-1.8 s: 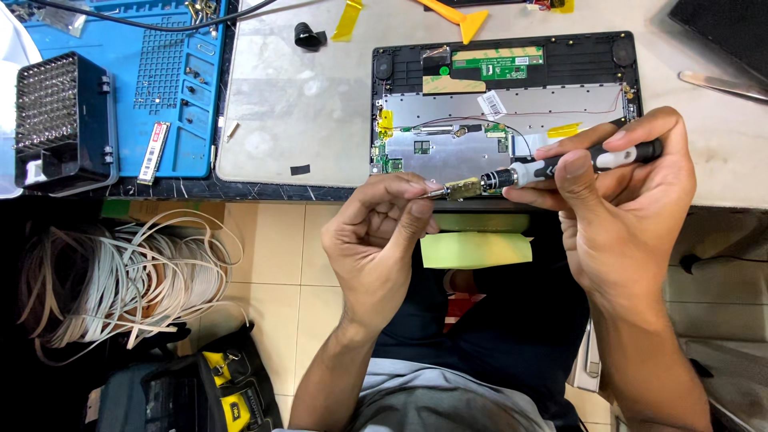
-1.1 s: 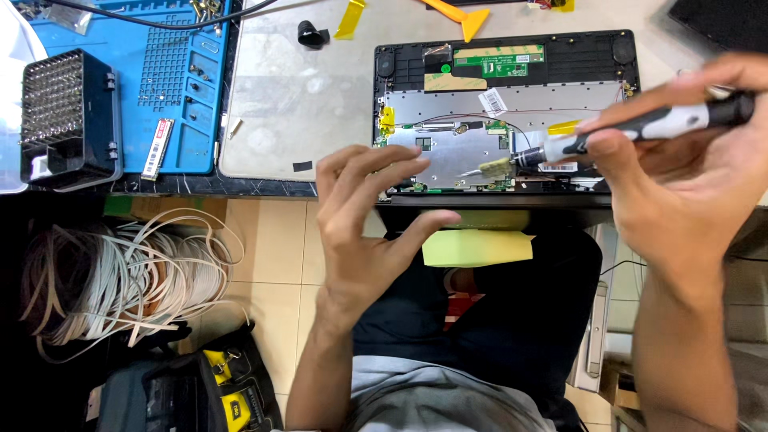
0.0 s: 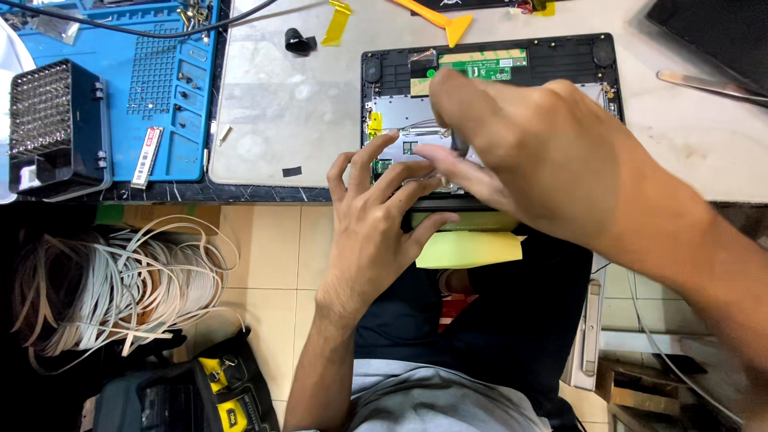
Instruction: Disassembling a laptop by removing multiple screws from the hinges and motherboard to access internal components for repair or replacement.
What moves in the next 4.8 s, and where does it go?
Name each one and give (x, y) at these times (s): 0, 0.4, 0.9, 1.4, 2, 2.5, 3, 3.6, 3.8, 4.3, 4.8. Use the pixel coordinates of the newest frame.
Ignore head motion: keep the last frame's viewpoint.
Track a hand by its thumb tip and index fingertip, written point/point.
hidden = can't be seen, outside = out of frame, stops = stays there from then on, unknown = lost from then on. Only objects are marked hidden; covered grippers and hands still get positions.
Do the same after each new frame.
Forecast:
black and grey precision screwdriver: (462, 144) (452, 143) (459, 139) (459, 138) (456, 145) (513, 150) (577, 114) (569, 158) (574, 163) (575, 162) (577, 146)
left hand: (461, 211)/(437, 183) (459, 208)/(435, 181) (459, 210)/(435, 180) (456, 209)/(437, 180) (458, 210)/(438, 183) (466, 207)/(441, 164) (458, 198)/(420, 156) (451, 197)/(441, 187) (450, 198)/(450, 198) (450, 195)/(447, 186) (440, 164)/(449, 162)
right hand: (431, 154)/(450, 103) (423, 173)/(454, 133) (424, 167)/(452, 119) (443, 175)/(446, 124) (445, 162)/(447, 131) (477, 174)/(492, 132) (539, 99)/(620, 54) (572, 125)/(645, 130) (585, 128)/(650, 135) (594, 134)/(649, 132) (590, 140)/(642, 112)

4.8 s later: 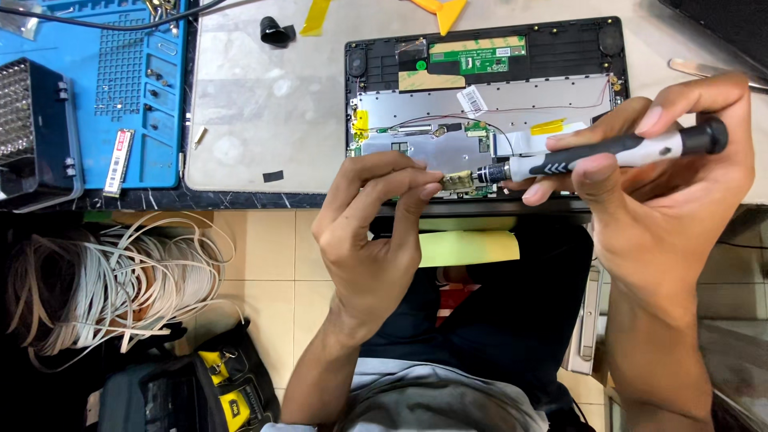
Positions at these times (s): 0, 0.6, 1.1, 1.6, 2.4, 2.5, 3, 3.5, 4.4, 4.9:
black and grey precision screwdriver: (576, 160) (593, 131) (634, 139) (667, 158) (670, 157) (666, 150) (614, 140) (611, 118) (516, 168) (526, 123)
left hand: (424, 176)/(434, 175) (423, 125)/(438, 131) (447, 127)/(452, 129) (484, 127)/(488, 130) (523, 123)/(523, 129) (521, 122)/(520, 126) (463, 144)/(465, 150) (494, 220)/(473, 161) (488, 216)/(471, 169) (487, 222)/(471, 170)
right hand: (590, 156)/(651, 121) (596, 136)/(626, 104) (702, 145)/(661, 119) (736, 169)/(695, 135) (727, 167)/(688, 145) (706, 160)/(683, 137) (641, 143)/(703, 121) (582, 130)/(639, 31) (532, 184)/(533, 179) (526, 168)/(498, 159)

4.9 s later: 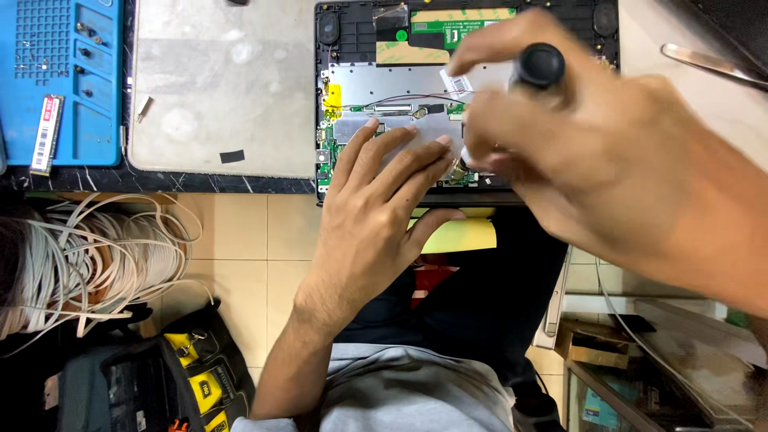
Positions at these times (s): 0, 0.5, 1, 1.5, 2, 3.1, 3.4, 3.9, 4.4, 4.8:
black and grey precision screwdriver: (518, 102) (501, 132) (491, 136) (496, 130) (508, 124) (628, 86) (633, 88) (631, 124) (618, 130) (596, 124)
left hand: (469, 208)/(454, 152) (466, 205)/(453, 150) (463, 209)/(452, 150) (463, 207)/(450, 151) (463, 207)/(448, 165) (468, 209)/(453, 151) (479, 203)/(453, 136) (480, 168)/(471, 138) (468, 159)/(472, 151) (452, 155)/(460, 146)
right hand: (514, 153)/(486, 142) (454, 168)/(431, 41) (468, 186)/(450, 89) (437, 166)/(504, 103) (441, 163)/(515, 96) (597, 85)/(653, 32) (649, 88)/(730, 46) (639, 119)/(730, 98) (605, 124)/(689, 102) (583, 121)/(664, 100)

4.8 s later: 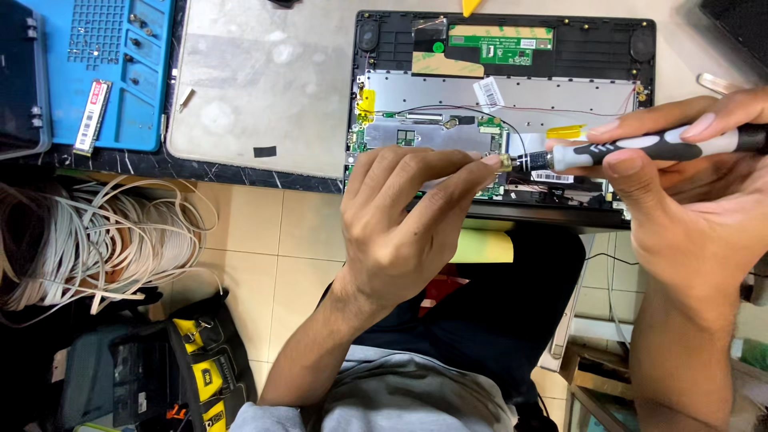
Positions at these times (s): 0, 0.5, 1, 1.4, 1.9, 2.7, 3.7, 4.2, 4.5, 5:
black and grey precision screwdriver: (630, 149) (613, 158) (593, 166) (534, 160) (536, 170) (607, 177) (644, 151) (633, 151) (626, 159) (616, 114)
left hand: (484, 168)/(494, 160) (457, 165)/(467, 163) (428, 162)/(448, 168) (377, 165)/(390, 168) (334, 178)/(330, 184) (417, 178)/(416, 176) (477, 143)/(471, 140) (501, 107)/(498, 105) (496, 87)/(506, 88) (470, 78)/(477, 81)
right hand: (617, 146)/(701, 131) (584, 153)/(674, 143) (570, 163)/(656, 152) (513, 164)/(586, 141) (567, 174)/(631, 164) (638, 181)/(714, 172) (674, 157)/(739, 131) (659, 165)/(714, 141) (646, 172)/(704, 150) (631, 119)/(700, 101)

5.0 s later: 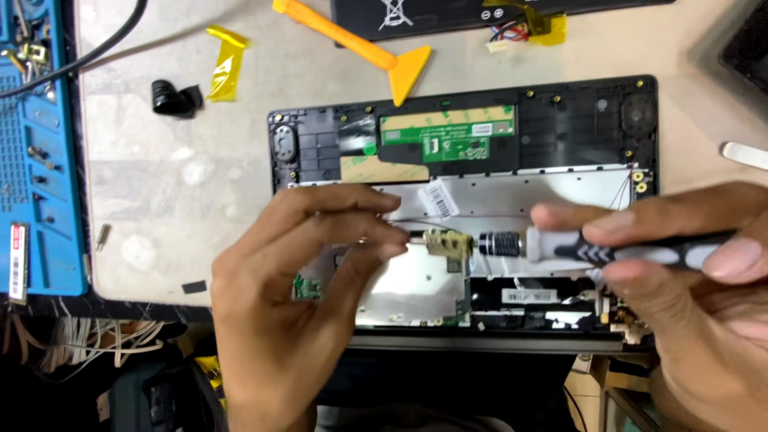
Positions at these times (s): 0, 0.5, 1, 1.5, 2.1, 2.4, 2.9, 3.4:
black and grey precision screwdriver: (600, 248) (452, 165) (442, 125) (445, 141) (444, 159) (440, 174) (445, 181) (437, 188)
left hand: (393, 230)/(399, 242) (301, 246)/(284, 241) (272, 291)/(270, 280) (288, 346)/(293, 272) (285, 383)/(262, 229) (284, 380)/(266, 232) (282, 389)/(262, 235) (279, 392)/(264, 233)
right hand: (623, 254)/(720, 255) (451, 158)/(444, 154) (472, 76)/(449, 78) (467, 91)/(449, 108) (466, 111)/(452, 122) (443, 135)/(443, 143) (452, 143)/(445, 148) (450, 150)/(442, 143)

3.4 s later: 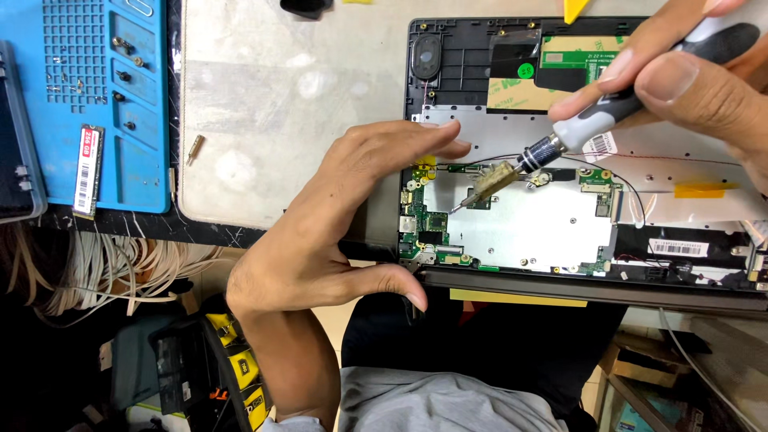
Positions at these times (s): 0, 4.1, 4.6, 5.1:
black and grey precision screwdriver: (606, 113) hidden hidden (684, 61)
left hand: (433, 312)/(442, 132) (457, 139)/(463, 149) (487, 138)/(492, 145) (482, 147)/(496, 157)

